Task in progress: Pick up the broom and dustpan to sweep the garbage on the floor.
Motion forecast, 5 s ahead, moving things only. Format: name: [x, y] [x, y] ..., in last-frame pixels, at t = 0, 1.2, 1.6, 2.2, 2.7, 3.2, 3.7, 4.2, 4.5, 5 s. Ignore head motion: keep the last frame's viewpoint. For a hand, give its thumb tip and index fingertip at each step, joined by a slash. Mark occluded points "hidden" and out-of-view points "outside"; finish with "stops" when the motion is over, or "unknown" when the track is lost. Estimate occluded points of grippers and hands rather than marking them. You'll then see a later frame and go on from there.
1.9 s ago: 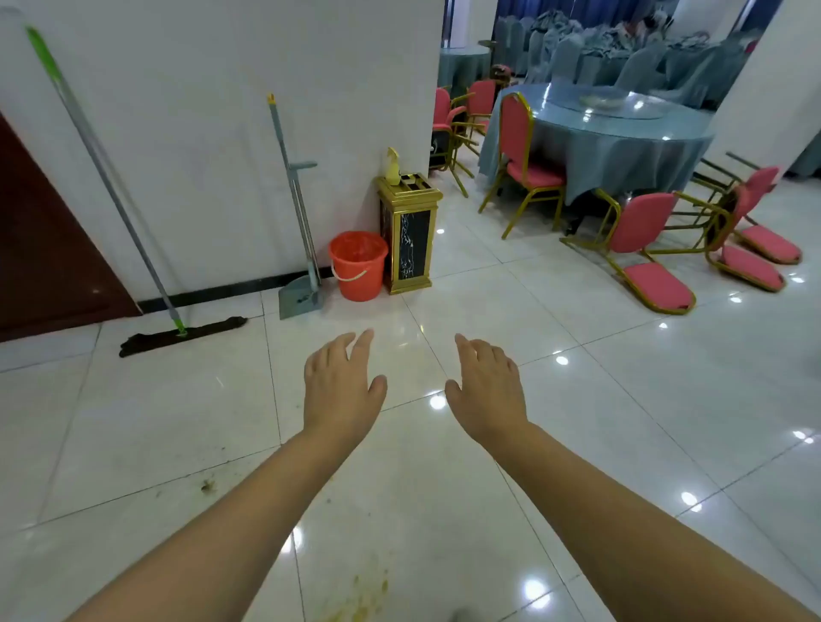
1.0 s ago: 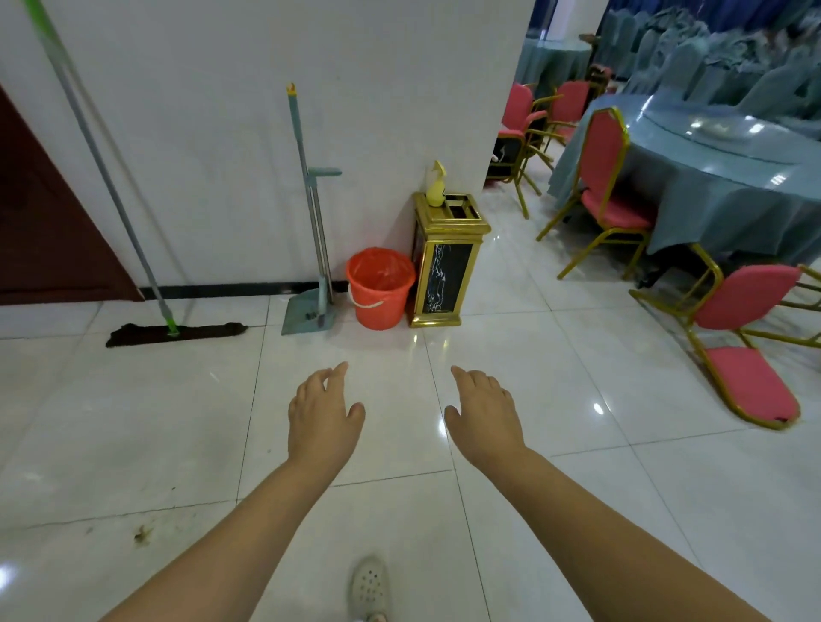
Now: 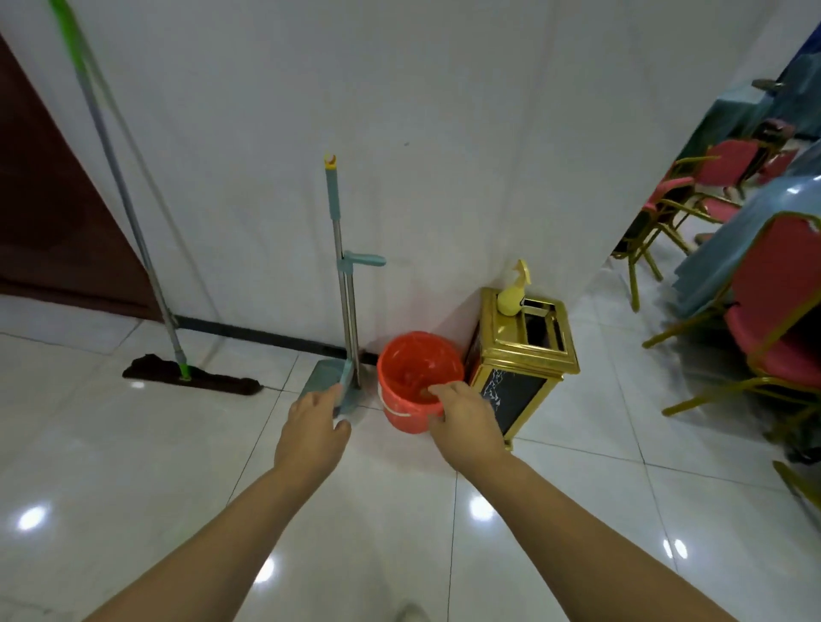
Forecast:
teal broom with yellow handle tip: [341, 269] [341, 269] [334, 282] [300, 302] [248, 318] [131, 367] [29, 447] [73, 419] [161, 388] [182, 463]
teal long-handled dustpan: [333, 372] [333, 372] [326, 260] [337, 264] [296, 293] [140, 374] [37, 482] [106, 470] [83, 495] outside
left hand: [345, 413]/[338, 375] [349, 254]/[347, 242] [346, 253]/[347, 250] [321, 257]/[341, 259] [270, 282]/[297, 287] [137, 338]/[174, 337] [14, 418]/[64, 410] outside/[42, 463] outside/[30, 491] outside
right hand: [430, 408]/[427, 384] [378, 243]/[376, 238] [366, 249]/[366, 252] [359, 239]/[353, 243] [255, 237]/[259, 253] [106, 291]/[123, 313] outside [42, 357]/[44, 366] [125, 360]/[112, 370] [145, 450]/[140, 455]

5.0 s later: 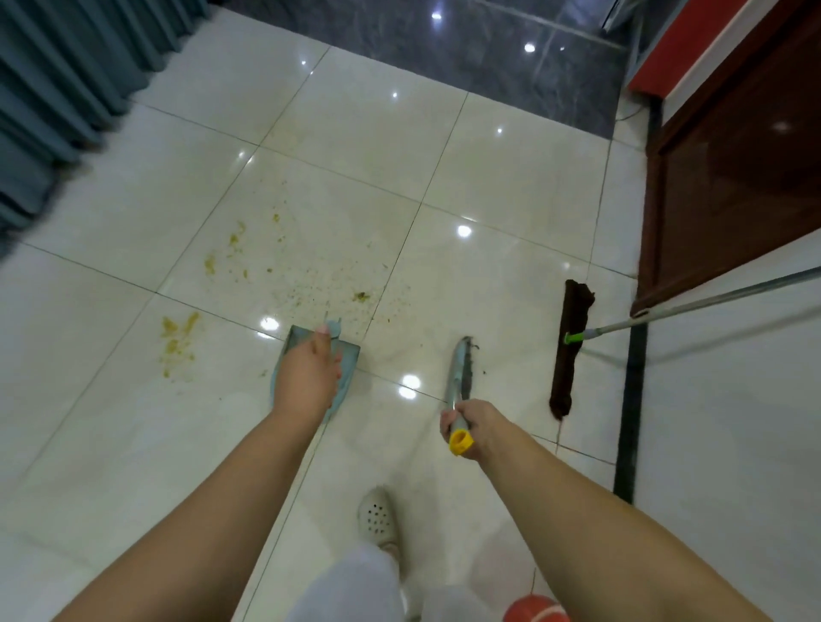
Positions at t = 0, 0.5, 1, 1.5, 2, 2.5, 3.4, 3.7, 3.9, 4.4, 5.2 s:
teal broom with yellow handle tip: [457, 404] [398, 361] [517, 294] [464, 254] [521, 201] [526, 170] [500, 110] [529, 95] [508, 78] [457, 53] [407, 50]
teal long-handled dustpan: [326, 364] [317, 337] [381, 288] [404, 223] [430, 182] [420, 133] [375, 58] [413, 55] [425, 43] [392, 25] [359, 48]
left hand: [320, 319]/[342, 357] [304, 302]/[323, 327] [358, 245]/[375, 274] [383, 187]/[408, 218] [422, 140]/[440, 175] [408, 103]/[426, 131] [385, 17]/[395, 55] [398, 19]/[406, 52] [403, 9]/[415, 37] outside/[392, 32] [354, 40]/[371, 68]
right hand: [454, 411]/[447, 412] [401, 374]/[401, 371] [515, 308]/[515, 311] [457, 277]/[456, 274] [524, 220]/[527, 220] [526, 189]/[528, 185] [506, 133]/[507, 128] [531, 113]/[534, 106] [508, 103]/[509, 98] [462, 81]/[462, 74] [410, 69]/[412, 68]

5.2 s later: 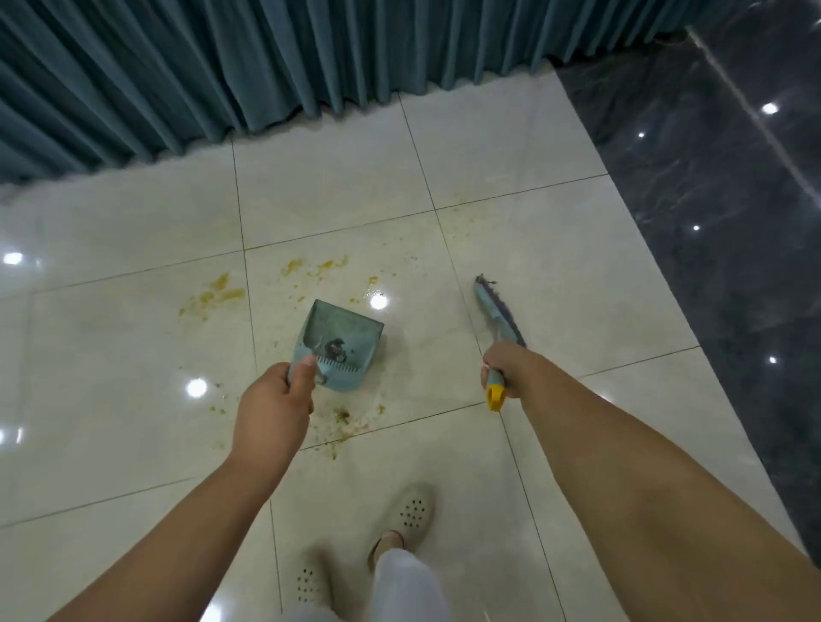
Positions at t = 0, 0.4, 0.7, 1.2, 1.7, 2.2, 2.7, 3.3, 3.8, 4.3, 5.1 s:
teal broom with yellow handle tip: [496, 346] [406, 403] [315, 468] [215, 533] [163, 478] [107, 471] [78, 463] [21, 490] [7, 462] [65, 532] outside
teal long-handled dustpan: [336, 345] [267, 385] [145, 453] outside outside outside outside outside outside outside outside
left hand: [302, 350]/[307, 389] [241, 380]/[250, 416] [114, 447]/[129, 491] outside outside outside outside outside outside outside outside
right hand: [490, 362]/[486, 367] [411, 433]/[404, 443] [319, 503]/[317, 504] [234, 557]/[217, 578] [181, 500]/[160, 513] [129, 491]/[110, 502] [85, 480]/[96, 478] [43, 509]/[47, 517] [31, 472]/[41, 477] [102, 542]/[116, 540] outside

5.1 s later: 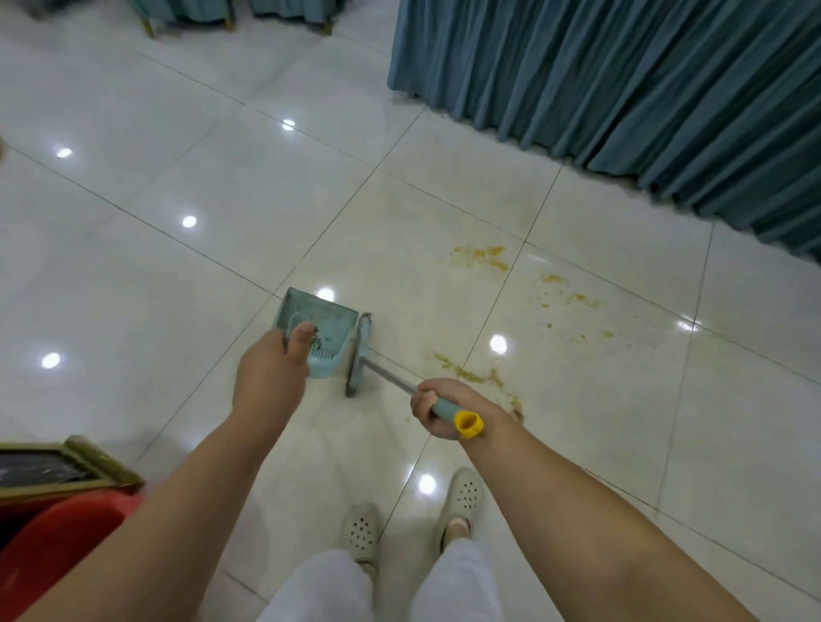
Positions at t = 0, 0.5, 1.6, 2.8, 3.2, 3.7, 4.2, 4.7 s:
teal broom with yellow handle tip: [404, 386] [497, 413] [408, 508] [597, 558] [636, 500] [591, 424] [460, 278] [446, 237]
teal long-handled dustpan: [317, 331] [354, 366] [340, 383] [523, 407] [521, 407] [470, 345] [391, 216] [354, 166]
left hand: [302, 314]/[303, 355] [336, 336]/[329, 379] [329, 347]/[318, 388] [514, 371]/[493, 413] [510, 371]/[489, 413] [457, 311]/[447, 352] [371, 183]/[366, 228] [358, 157]/[347, 192]
right hand: [417, 396]/[415, 395] [519, 426]/[520, 420] [421, 522]/[428, 524] [616, 571]/[634, 585] [650, 513]/[669, 523] [611, 438]/[625, 440] [471, 288]/[476, 283] [456, 244]/[457, 240]

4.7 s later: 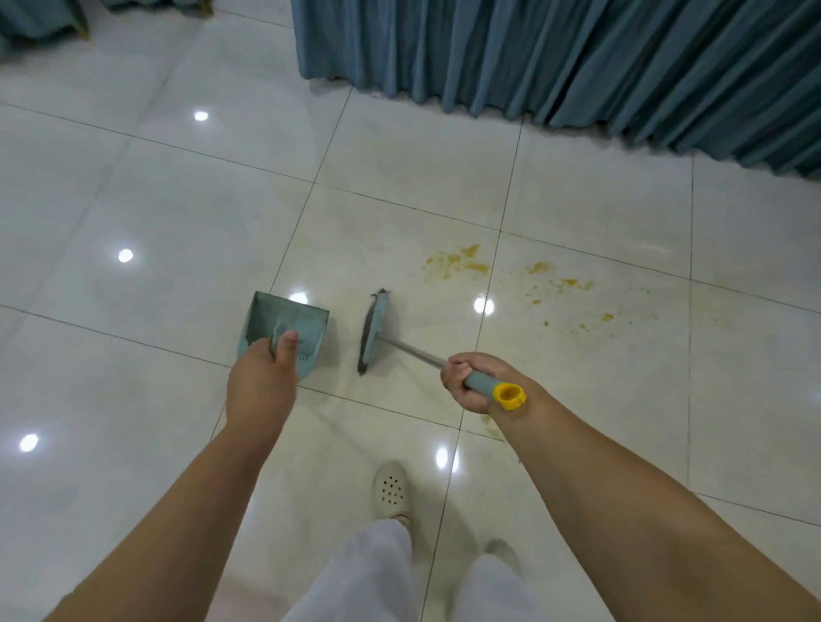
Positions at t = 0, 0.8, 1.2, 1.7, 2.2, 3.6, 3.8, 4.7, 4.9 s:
teal broom with yellow handle tip: [431, 360] [587, 369] [606, 350] [638, 405] [612, 492] [628, 596] [673, 575] outside outside
teal long-handled dustpan: [285, 332] [461, 309] [519, 300] [566, 332] [532, 378] [526, 443] [550, 469] [617, 562] [616, 574]
left hand: [287, 323]/[286, 366] [450, 297]/[438, 334] [507, 291]/[494, 329] [556, 314]/[535, 345] [531, 335]/[497, 364] [531, 402]/[493, 426] [548, 424]/[512, 447] [604, 501]/[569, 526] [612, 507]/[571, 533]
right hand: [445, 366]/[445, 365] [604, 383]/[605, 378] [621, 363]/[621, 357] [650, 422]/[640, 413] [623, 520]/[621, 506] outside [675, 608]/[682, 620] outside outside

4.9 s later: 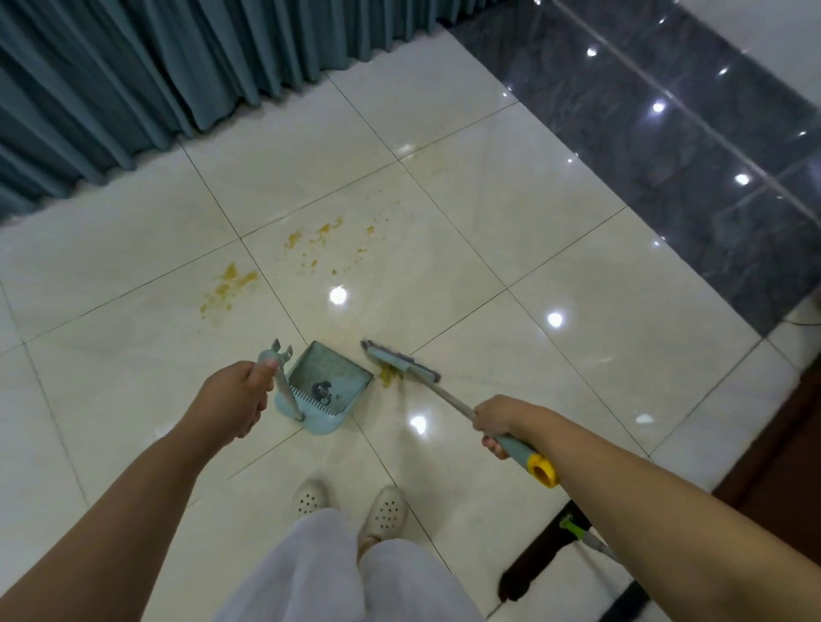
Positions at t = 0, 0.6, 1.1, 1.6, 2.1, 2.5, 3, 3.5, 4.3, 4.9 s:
teal broom with yellow handle tip: [455, 404] [442, 393] [376, 448] [361, 421] [355, 484] [367, 497] [281, 529] [309, 494] [312, 479] [453, 386]
teal long-handled dustpan: [323, 387] [314, 410] [278, 422] [230, 440] [197, 467] [177, 493] [156, 501] [136, 501] [150, 472] [286, 363]
left hand: [273, 353]/[272, 394] [269, 378]/[257, 411] [246, 379]/[235, 413] [195, 412]/[182, 450] [166, 436]/[153, 471] [152, 453]/[126, 490] [139, 457]/[113, 492] [89, 462]/[63, 499] [109, 433]/[83, 471] [221, 350]/[210, 389]
right hand: [479, 425]/[477, 431] [452, 413]/[453, 425] [397, 467]/[394, 473] [380, 450]/[375, 453] [376, 523]/[380, 529] [381, 532]/[378, 548] [303, 552]/[296, 563] [322, 518]/[315, 532] [330, 507]/[324, 522] [458, 404]/[456, 409]

